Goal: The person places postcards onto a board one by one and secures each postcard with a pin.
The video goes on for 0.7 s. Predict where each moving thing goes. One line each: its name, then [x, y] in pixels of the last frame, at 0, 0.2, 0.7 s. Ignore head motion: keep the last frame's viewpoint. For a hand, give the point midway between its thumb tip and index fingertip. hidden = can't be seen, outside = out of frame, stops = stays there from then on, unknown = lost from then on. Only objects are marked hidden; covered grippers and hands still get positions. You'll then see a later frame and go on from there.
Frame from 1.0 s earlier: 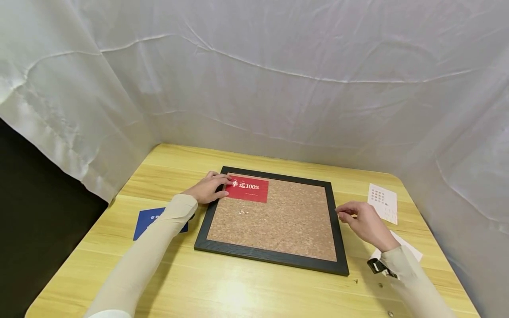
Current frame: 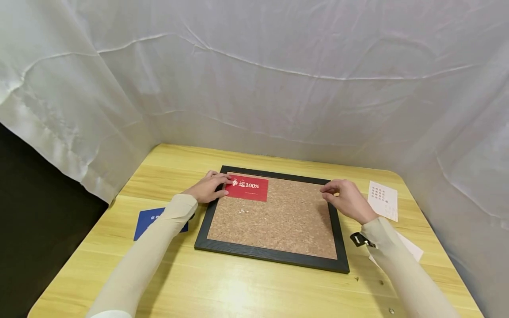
small metal thumbtack: [321, 192] [319, 188] [311, 183]
right hand: [322, 194] [320, 190] [313, 184]

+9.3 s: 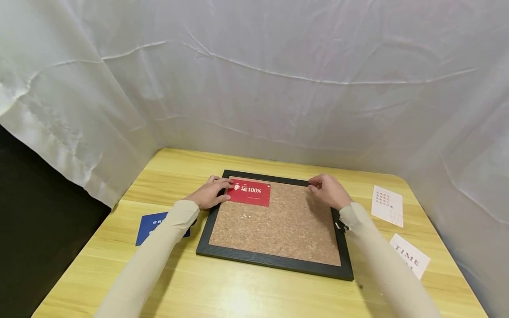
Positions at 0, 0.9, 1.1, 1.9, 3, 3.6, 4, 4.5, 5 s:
left hand: [234, 192] [234, 191] [234, 191] [234, 191] [223, 187] [188, 195] [170, 204] [157, 224] [154, 230]
right hand: [310, 185] [332, 193] [335, 197] [338, 213] stops

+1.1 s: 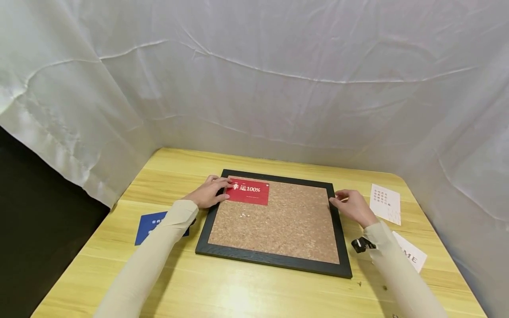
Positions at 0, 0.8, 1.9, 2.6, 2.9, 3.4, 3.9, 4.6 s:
left hand: [232, 190] [232, 191] [222, 186] [187, 194] [169, 203] [156, 224] [153, 229] [145, 217]
right hand: [334, 196] [336, 212] stops

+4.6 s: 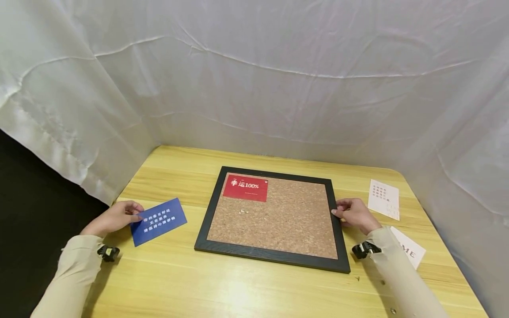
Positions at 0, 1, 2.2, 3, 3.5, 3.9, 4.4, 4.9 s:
blue postcard with white text: [158, 221] [161, 214] [183, 199] [204, 196] [219, 205] [228, 212] [234, 217] [237, 218]
left hand: [144, 215] [145, 206] [166, 190] [189, 184] [207, 191] [217, 198] [223, 202] [231, 202]

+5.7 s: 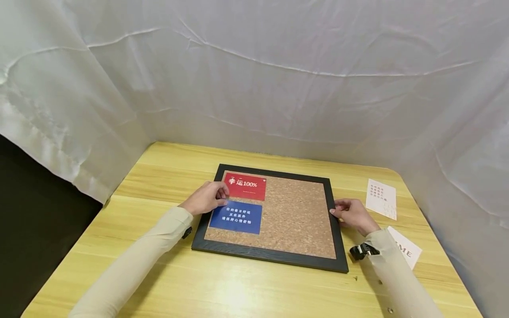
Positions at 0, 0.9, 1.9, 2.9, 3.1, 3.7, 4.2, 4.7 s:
left hand: [230, 201] [230, 201] [230, 200] [228, 202] [226, 205] [221, 212] stops

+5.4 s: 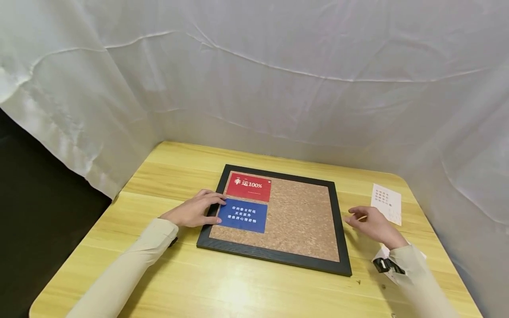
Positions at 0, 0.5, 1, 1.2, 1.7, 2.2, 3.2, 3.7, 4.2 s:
small metal thumbtack: [359, 282] [359, 282] [359, 282] [359, 282] [359, 282] hidden hidden [358, 252] [354, 243]
right hand: [348, 216] [358, 234] [365, 250] [366, 262] [367, 275] [359, 278] [362, 265] [364, 252] [357, 243]

